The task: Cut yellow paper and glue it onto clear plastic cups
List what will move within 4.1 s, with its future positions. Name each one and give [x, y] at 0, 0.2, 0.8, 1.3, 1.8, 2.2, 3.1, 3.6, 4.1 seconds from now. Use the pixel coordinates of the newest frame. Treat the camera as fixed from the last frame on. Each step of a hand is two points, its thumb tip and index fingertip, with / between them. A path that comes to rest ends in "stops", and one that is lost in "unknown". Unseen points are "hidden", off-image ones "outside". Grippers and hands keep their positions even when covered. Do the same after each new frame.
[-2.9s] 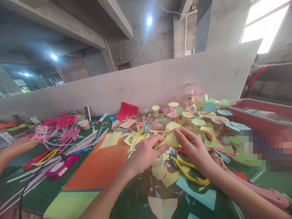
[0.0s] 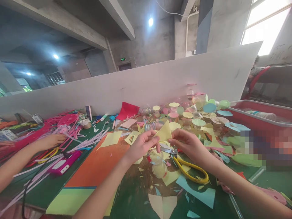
yellow paper piece: [164, 132] [164, 132] [169, 134] [167, 136] [147, 126] [146, 124] [149, 125] [154, 129] [162, 137]
yellow and red scissors: [184, 164] [184, 164] [184, 164] [184, 164] [183, 162] [182, 161] [178, 145] [175, 146] [174, 144]
left hand: [160, 136]/[159, 142] [160, 136]/[160, 142] [164, 140]/[165, 146] [162, 139]/[162, 140] [149, 129]/[149, 127] [149, 130]/[148, 127] [150, 131]/[151, 128] [153, 134]/[153, 134] [159, 139]/[160, 139]
right hand: [169, 140]/[172, 143] [169, 139]/[174, 144] [166, 140]/[167, 152] [167, 141]/[170, 155] [182, 159]/[186, 155] [183, 160]/[185, 156] [179, 151]/[179, 144] [178, 152]/[176, 143] [178, 152]/[174, 143]

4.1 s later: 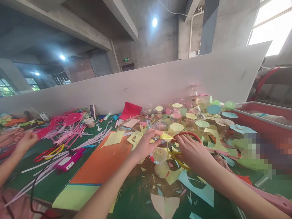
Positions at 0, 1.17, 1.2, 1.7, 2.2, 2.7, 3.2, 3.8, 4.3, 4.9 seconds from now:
yellow paper piece: [165, 137] [157, 126] [156, 124] [142, 128] [144, 124] [146, 119] [148, 120] [149, 121] [152, 123] [152, 122]
yellow and red scissors: [177, 145] [175, 145] [175, 144] [181, 139] [180, 141] [179, 148] [175, 147] stops
left hand: [161, 139]/[163, 139] [157, 130]/[157, 131] [156, 130]/[156, 130] [144, 130]/[140, 133] [144, 128]/[142, 132] [150, 125]/[149, 127] [153, 129]/[151, 131] [154, 130]/[152, 132] [157, 132]/[154, 133] [155, 131]/[155, 133]
right hand: [180, 153]/[176, 144] [180, 152]/[176, 143] [180, 151]/[177, 142] [183, 145]/[183, 136] [176, 144]/[181, 139] [169, 150]/[177, 148] [168, 150]/[173, 150] [167, 150]/[173, 151] [167, 153]/[175, 152] [166, 151]/[175, 151]

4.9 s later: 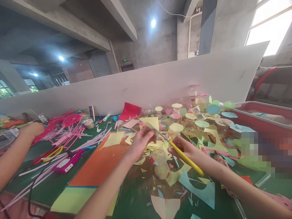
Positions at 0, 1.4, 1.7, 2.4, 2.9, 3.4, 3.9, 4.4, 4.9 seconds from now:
yellow paper piece: [151, 123] [155, 128] [156, 129] [157, 131] [156, 130] [156, 130] [157, 130] [144, 126] [152, 128]
yellow and red scissors: [176, 149] [176, 150] [177, 150] [179, 151] [178, 151] [178, 151] [179, 151] [182, 144] [184, 143]
left hand: [155, 131]/[155, 134] [158, 134]/[157, 140] [158, 133]/[157, 142] [157, 134]/[155, 145] [155, 131]/[154, 142] [156, 133]/[155, 144] [156, 133]/[154, 144] [148, 127]/[147, 134] [154, 133]/[156, 128]
right hand: [167, 151]/[176, 151] [166, 153]/[175, 151] [166, 152]/[175, 151] [168, 154]/[176, 152] [167, 153]/[179, 153] [165, 153]/[177, 153] [166, 153]/[178, 154] [169, 144]/[181, 150] [170, 140]/[182, 148]

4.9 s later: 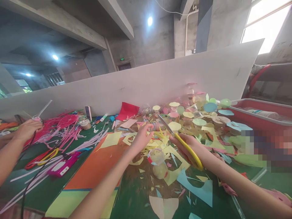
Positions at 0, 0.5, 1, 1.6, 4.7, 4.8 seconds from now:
yellow paper piece: [150, 128] [157, 124] [155, 122] [167, 133] [129, 174] [129, 174]
yellow and red scissors: [182, 142] [183, 145] [175, 151] [175, 157] stops
pink hot glue gun: [227, 186] [227, 186] [227, 186] [227, 186] [199, 151] [194, 149]
left hand: [153, 132]/[154, 128] [154, 127]/[156, 130] [152, 128]/[148, 132] [160, 137]/[159, 140] [123, 173]/[122, 179] [122, 174]/[121, 181]
right hand: [168, 140]/[180, 148] [171, 143]/[184, 156] [173, 151]/[180, 152] [170, 138]/[169, 140] [190, 159]/[200, 170] [186, 158]/[203, 170]

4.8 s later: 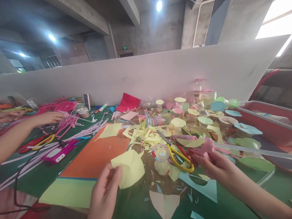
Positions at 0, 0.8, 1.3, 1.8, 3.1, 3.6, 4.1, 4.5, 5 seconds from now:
pink hot glue gun: [200, 147] [199, 152] [199, 152] [200, 152] [204, 151] [211, 155] stops
left hand: [122, 167]/[120, 174] [126, 169]/[119, 183] [126, 168]/[119, 181] [126, 169]/[117, 185] [126, 169]/[123, 177] [126, 170]/[123, 178] [126, 170]/[123, 179] [127, 170]/[123, 177] [127, 170]/[123, 180]
right hand: [193, 156]/[208, 170] [193, 161]/[208, 175] [193, 161]/[209, 175] [194, 161]/[210, 175] [197, 161]/[212, 175] [205, 167]/[216, 179] [207, 164]/[221, 180] [206, 165]/[213, 179] [205, 166]/[211, 178]

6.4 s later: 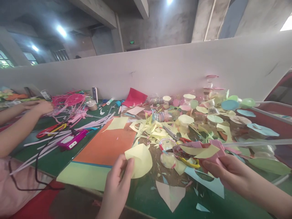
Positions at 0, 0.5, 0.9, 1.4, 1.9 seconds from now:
pink hot glue gun: [211, 151] [205, 151] [207, 153] [199, 146] [192, 140]

